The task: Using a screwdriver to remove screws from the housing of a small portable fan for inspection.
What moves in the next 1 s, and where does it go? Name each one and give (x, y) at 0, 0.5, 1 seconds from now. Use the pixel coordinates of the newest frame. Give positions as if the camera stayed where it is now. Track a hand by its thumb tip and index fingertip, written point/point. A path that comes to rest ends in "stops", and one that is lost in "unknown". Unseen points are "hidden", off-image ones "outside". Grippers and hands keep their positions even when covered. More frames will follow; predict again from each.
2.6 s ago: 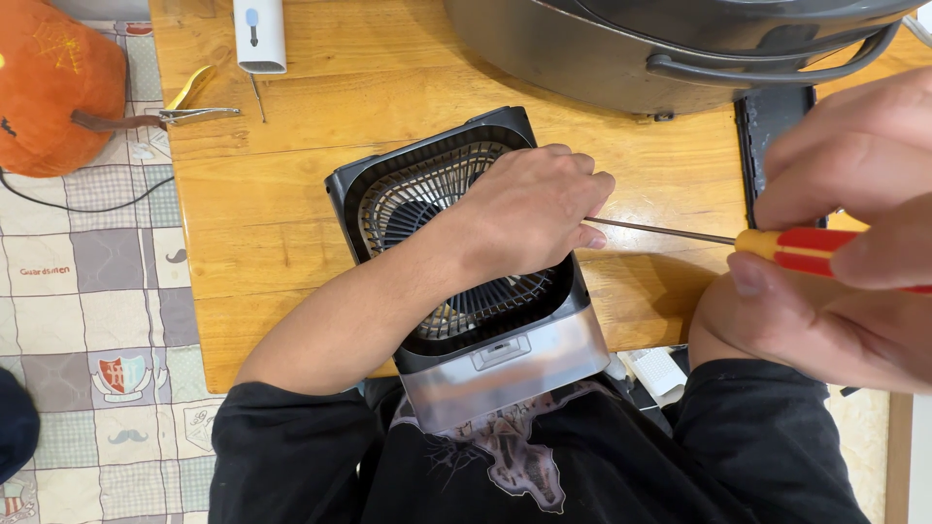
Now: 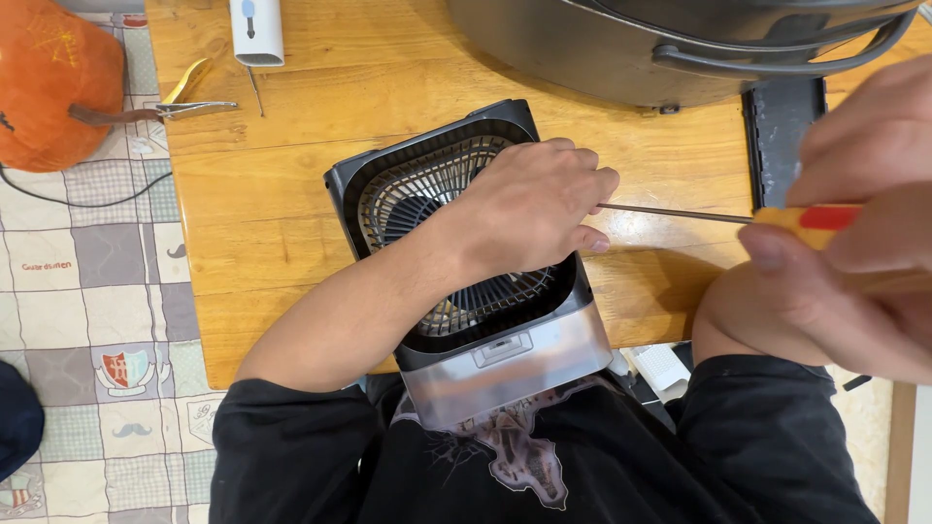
long screwdriver with red and yellow handle: (760, 221) (847, 384) (823, 376)
right hand: (750, 250)/(811, 252) (838, 396)/(897, 383) (825, 399)/(861, 402)

